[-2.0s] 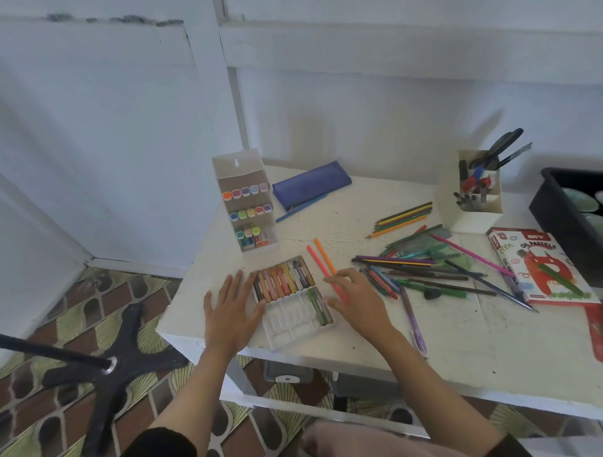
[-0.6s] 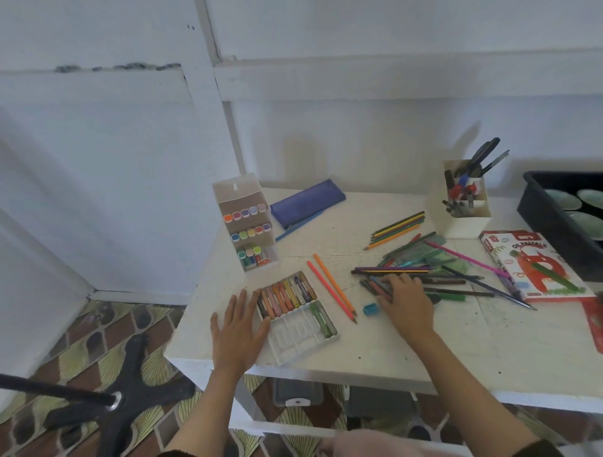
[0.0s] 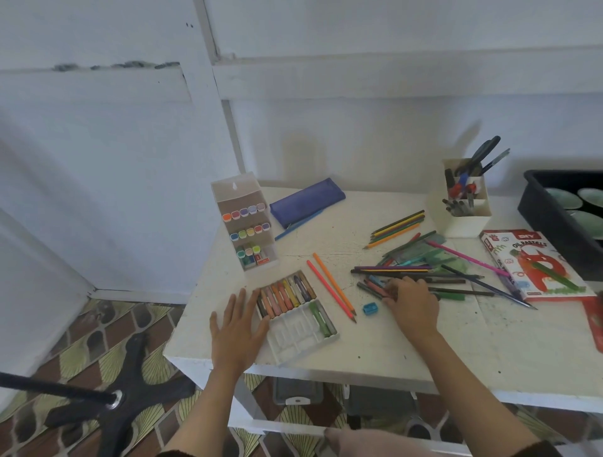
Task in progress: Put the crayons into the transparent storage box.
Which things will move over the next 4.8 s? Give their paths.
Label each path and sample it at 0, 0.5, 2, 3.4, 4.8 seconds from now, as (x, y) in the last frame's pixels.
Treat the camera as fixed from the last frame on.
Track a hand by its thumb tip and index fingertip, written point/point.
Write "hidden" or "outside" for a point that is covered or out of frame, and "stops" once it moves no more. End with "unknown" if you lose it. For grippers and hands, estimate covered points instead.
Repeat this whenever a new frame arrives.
red crayon: (379, 289) (341, 298) (312, 320) stops
dark green crayon: (368, 290) hidden (363, 285) (302, 322) (305, 323)
blue crayon: (385, 288) (385, 288) (385, 288) (385, 288) (370, 282)
right hand: (384, 293)/(387, 284) (343, 292)/(349, 275) (362, 285)/(366, 278) (316, 327)/(306, 325) (371, 287)/(374, 279)

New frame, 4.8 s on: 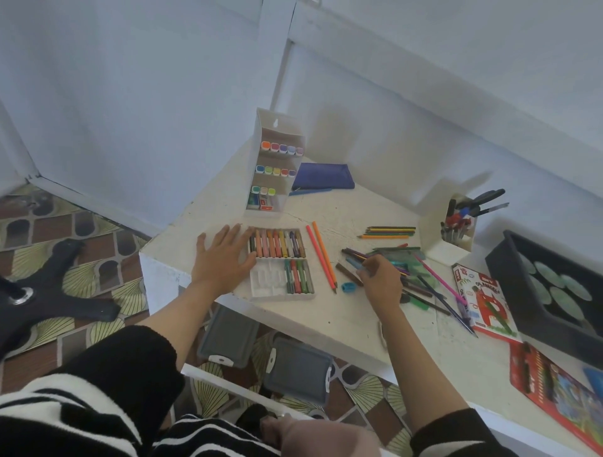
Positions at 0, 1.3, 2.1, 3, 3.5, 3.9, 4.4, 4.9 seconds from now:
blue crayon: (359, 265) (284, 281) (283, 277) stops
dark blue crayon: hidden (367, 270) (365, 269) (281, 277) stops
brown crayon: (349, 274) (349, 274) (349, 274) (349, 274) (349, 274) (349, 274) (346, 271) (289, 267)
right hand: (359, 269)/(363, 263) (284, 269)/(282, 263) (371, 276)/(376, 272) (277, 261)/(278, 253) (266, 263)/(282, 245) (277, 262)/(286, 246) (342, 269)/(345, 265) (295, 284)/(286, 276)

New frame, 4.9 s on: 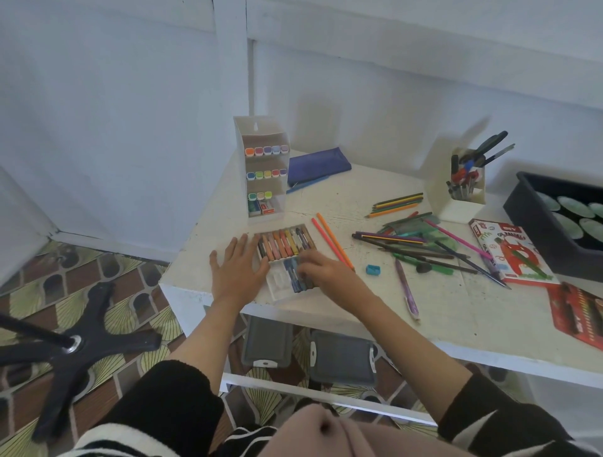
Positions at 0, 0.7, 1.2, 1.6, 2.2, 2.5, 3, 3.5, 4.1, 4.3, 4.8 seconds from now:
brown crayon: (301, 265) (286, 279) stops
green crayon: hidden hidden hidden hidden (344, 214) (280, 259) (274, 283) (281, 284) (283, 282) (282, 280) (274, 280)
right hand: (312, 279)/(302, 273) (305, 289)/(285, 278) (341, 258)/(313, 245) (387, 227)/(371, 220) (357, 212)/(356, 210) (297, 259)/(296, 251) (273, 277)/(275, 261) (270, 276)/(282, 262) (273, 269)/(280, 260) (272, 254)/(281, 260) (459, 245)/(456, 250)

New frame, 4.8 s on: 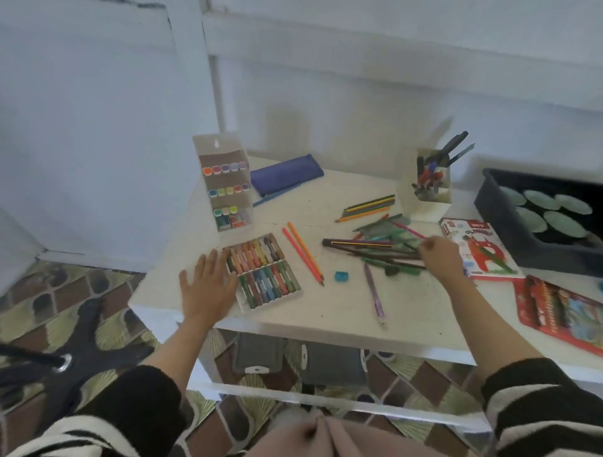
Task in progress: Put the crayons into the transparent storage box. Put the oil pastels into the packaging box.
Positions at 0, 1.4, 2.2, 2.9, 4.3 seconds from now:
grayish purple crayon: hidden (423, 246) (251, 275) (251, 294) hidden
left hand: (232, 271)/(223, 248) (238, 272)/(226, 251) (236, 268)/(226, 249) (231, 271)/(226, 249) (490, 236)/(473, 220)
right hand: (424, 246)/(422, 251) (417, 248)/(420, 240) (246, 278)/(251, 268) (246, 286)/(249, 257) (514, 268)/(514, 259)

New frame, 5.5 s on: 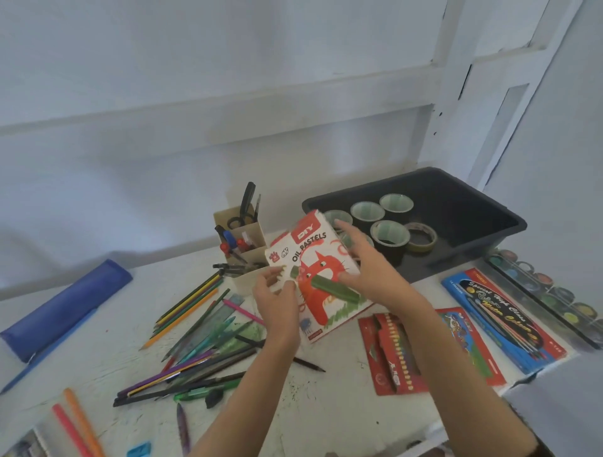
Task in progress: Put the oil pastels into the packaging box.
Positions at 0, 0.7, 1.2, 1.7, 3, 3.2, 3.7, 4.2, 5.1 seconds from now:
clear plastic crayon tray: (26, 446) (26, 446) (26, 446) (26, 446) (26, 446) (26, 446) outside outside outside
red and white oil pastels box: (318, 275) outside outside outside outside outside outside outside outside
left hand: (287, 279)/(279, 270) outside outside outside outside outside outside outside outside
right hand: (327, 274)/(333, 223) outside outside outside outside outside/(5, 341) outside/(128, 433) outside outside

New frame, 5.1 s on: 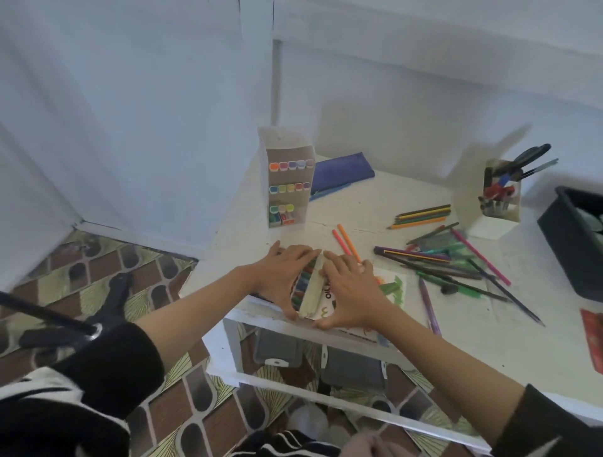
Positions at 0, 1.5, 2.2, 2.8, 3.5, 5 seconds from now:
red and white oil pastels box: (347, 299) (323, 251) (327, 254) (327, 253) (477, 255) outside
red colored pencil pack: (594, 339) (594, 339) (594, 339) (594, 339) (594, 339) outside
left hand: (306, 319)/(320, 249) (316, 246)/(323, 214) (316, 232)/(321, 221) (311, 248)/(316, 225) (457, 218)/(460, 213) (578, 360)/(573, 351)
right hand: (313, 323)/(322, 265) (339, 235)/(344, 214) (352, 220)/(348, 212) (352, 230)/(348, 223) (525, 289)/(511, 286) outside

